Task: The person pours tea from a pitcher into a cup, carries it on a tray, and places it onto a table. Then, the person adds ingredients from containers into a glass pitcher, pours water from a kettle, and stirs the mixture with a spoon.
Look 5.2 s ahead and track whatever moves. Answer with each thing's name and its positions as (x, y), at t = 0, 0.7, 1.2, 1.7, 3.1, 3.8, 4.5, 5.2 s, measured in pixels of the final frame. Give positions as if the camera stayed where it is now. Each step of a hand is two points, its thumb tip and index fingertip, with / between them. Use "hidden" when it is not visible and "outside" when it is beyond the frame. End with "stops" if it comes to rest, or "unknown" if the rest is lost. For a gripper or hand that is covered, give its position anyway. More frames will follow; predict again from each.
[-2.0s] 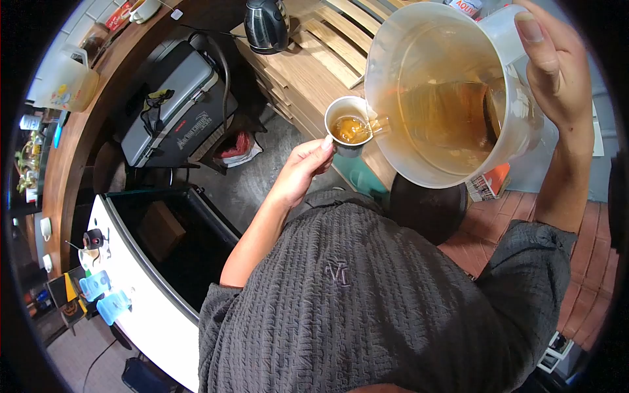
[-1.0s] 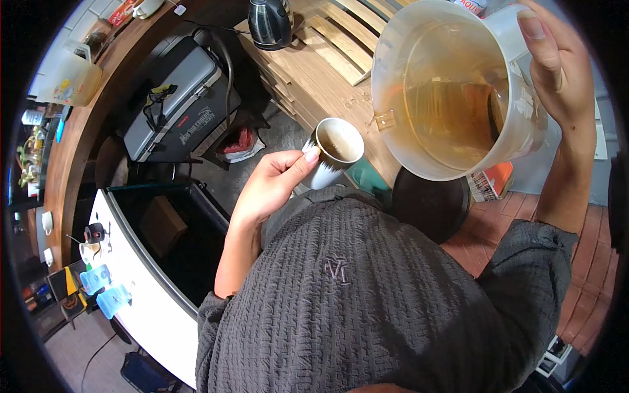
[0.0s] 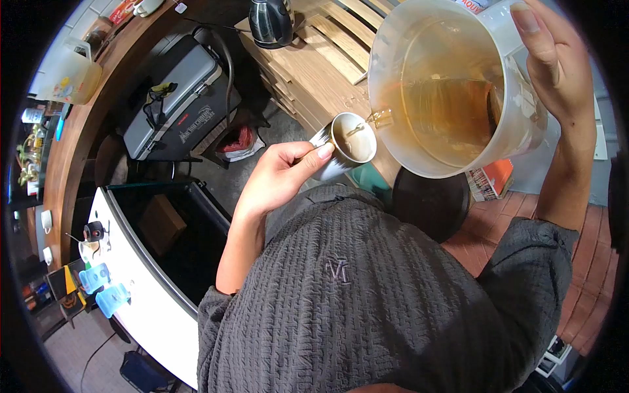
white and dark cup with gold handle: (345, 145) (341, 133) (342, 133) (340, 135) (352, 140) (363, 138) (367, 129) (372, 128)
left hand: (330, 150)/(325, 170) (310, 147)/(316, 160) (311, 149)/(316, 163) (311, 150)/(308, 172) (327, 149)/(324, 176) (343, 153)/(337, 175) (346, 147)/(349, 165) (352, 143)/(342, 165)

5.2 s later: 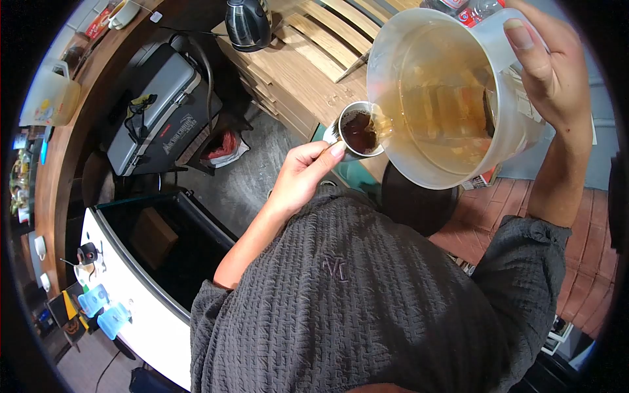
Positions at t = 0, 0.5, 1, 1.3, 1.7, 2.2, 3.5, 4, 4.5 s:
translucent plastic tea pitcher: hidden hidden (449, 93) (432, 88) (390, 96) (389, 98) hidden hidden hidden
white and dark cup with gold handle: (360, 132) (358, 130) (354, 125) (332, 113) (297, 114) (296, 119) (162, 335) (167, 355) (172, 362)
left hand: (341, 149)/(332, 172) (338, 147)/(332, 170) (335, 138)/(332, 161) (306, 135)/(307, 153) (271, 138)/(277, 156) (270, 142)/(278, 162) (172, 361)/(182, 359) (177, 368)/(179, 362) (181, 372)/(182, 365)

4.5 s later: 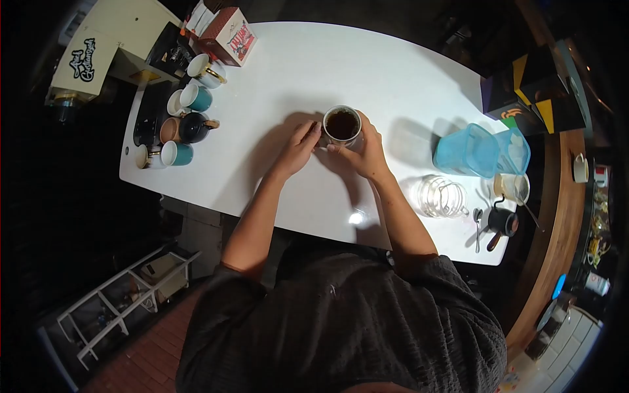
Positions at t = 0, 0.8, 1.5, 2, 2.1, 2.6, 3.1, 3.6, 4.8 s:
round dark serving tray: (233, 360) (233, 360) (233, 360) (233, 360) (232, 362) (187, 355) (202, 276) (246, 209) (253, 188)
left hand: (317, 127)/(321, 133) (195, 254)/(210, 249) outside outside outside (197, 381)/(193, 378) (182, 307)/(177, 295) (204, 236)/(199, 223) (200, 195)/(203, 187)
right hand: (333, 146)/(347, 113) (271, 209)/(279, 207) (193, 340)/(190, 334) (221, 346)/(224, 337) (217, 347)/(220, 338) (181, 319)/(186, 316) (261, 249)/(259, 232) (320, 199)/(319, 183) (320, 174)/(335, 164)

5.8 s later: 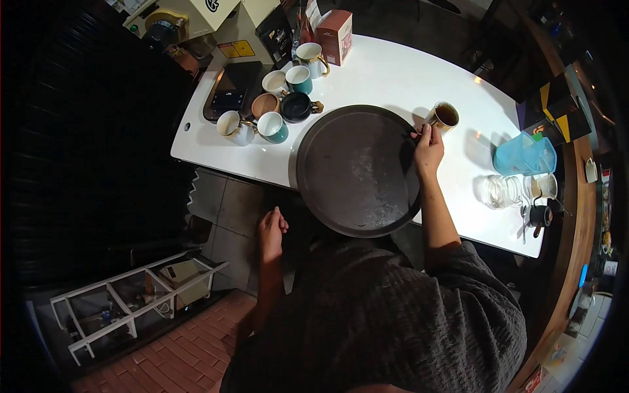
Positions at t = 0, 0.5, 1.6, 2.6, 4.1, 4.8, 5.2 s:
white and dark cup with gold handle: (439, 119) (409, 131) (368, 155) (370, 162) (141, 266) (109, 167) (119, 124)
round dark serving tray: (361, 171) (361, 171) (361, 171) (369, 177) (154, 272) (113, 177) (120, 135)
left hand: (276, 206)/(282, 218) (282, 200)/(288, 212) (299, 183)/(298, 184) (306, 177)/(299, 184) (140, 304)/(145, 301) (99, 195)/(102, 193) (105, 140)/(109, 138)
right hand: (428, 125)/(420, 126) (399, 156)/(393, 157) (416, 169)/(422, 163) (430, 159)/(428, 152) (156, 217)/(155, 215) (128, 139)/(131, 137) (137, 112)/(143, 109)

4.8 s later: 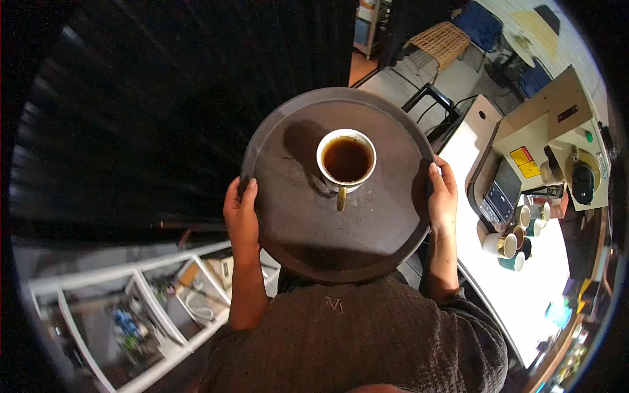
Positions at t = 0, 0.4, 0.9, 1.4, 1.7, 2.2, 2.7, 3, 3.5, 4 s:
white and dark cup with gold handle: (345, 161) (373, 87) (426, 53) (469, 49) (480, 46) (497, 38) (503, 32) (509, 39) (527, 47) (530, 46)
round dark serving tray: (338, 185) (356, 97) (418, 52) (457, 41) (468, 38) (489, 34) (496, 25) (503, 33) (527, 44) (528, 43)
left hand: (252, 181)/(250, 174) (297, 69)/(298, 69) (382, 21)/(383, 24) (446, 18)/(447, 22) (460, 18)/(460, 22) (474, 14)/(478, 19) (485, 10)/(489, 16) (490, 17)/(493, 23) (509, 27)/(512, 32) (514, 27)/(518, 33)
right hand: (434, 165)/(428, 158) (441, 121)/(438, 119) (474, 98)/(471, 98) (487, 84)/(488, 89) (497, 75)/(498, 86) (517, 64)/(517, 67) (516, 50)/(520, 53) (523, 56)/(527, 59) (544, 63)/(546, 66) (536, 44)/(537, 45)

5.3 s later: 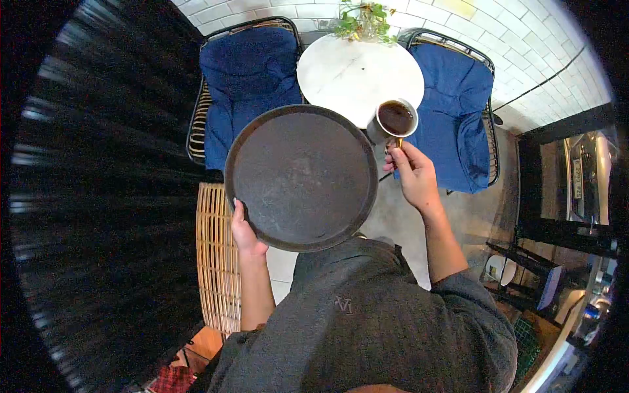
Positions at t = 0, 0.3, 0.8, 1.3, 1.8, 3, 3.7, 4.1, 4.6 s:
white and dark cup with gold handle: (392, 121) (381, 91) (368, 90) (363, 90) (363, 91) hidden hidden hidden hidden
round dark serving tray: (301, 178) (274, 137) (277, 129) (294, 124) (297, 137) outside outside outside outside
left hand: (235, 197)/(252, 185) (215, 155)/(231, 149) (220, 151)/(232, 145) (238, 152)/(249, 147) (252, 188)/(263, 175) outside outside outside outside
right hand: (394, 149)/(387, 149) (379, 108)/(375, 108) (368, 100)/(365, 100) (364, 100)/(362, 100) (378, 105)/(377, 112) outside/(240, 391) outside outside outside

